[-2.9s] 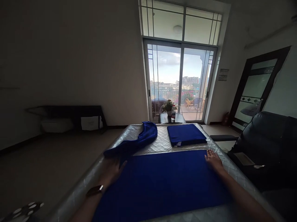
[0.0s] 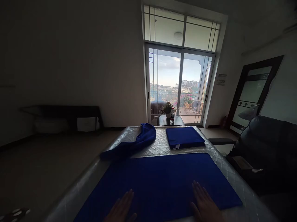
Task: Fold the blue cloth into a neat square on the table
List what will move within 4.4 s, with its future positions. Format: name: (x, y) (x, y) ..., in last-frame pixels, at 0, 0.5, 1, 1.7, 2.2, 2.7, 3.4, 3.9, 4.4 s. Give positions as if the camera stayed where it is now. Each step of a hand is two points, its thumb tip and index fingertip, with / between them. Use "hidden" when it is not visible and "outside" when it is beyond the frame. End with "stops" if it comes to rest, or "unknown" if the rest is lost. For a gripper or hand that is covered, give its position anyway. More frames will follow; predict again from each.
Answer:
right hand: (191, 203)/(190, 185) (226, 199)/(223, 183) (203, 188)/(200, 176) (167, 195)/(168, 180) (207, 193)/(207, 179) (211, 184)/(210, 174) (177, 176)/(180, 166) (211, 171)/(212, 165) (208, 168)/(206, 162)

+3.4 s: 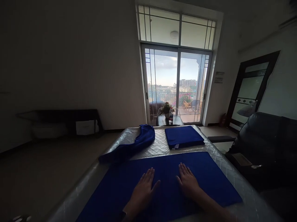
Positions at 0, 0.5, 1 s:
right hand: (177, 176)/(179, 166) (211, 169)/(211, 163) (207, 167)/(206, 160)

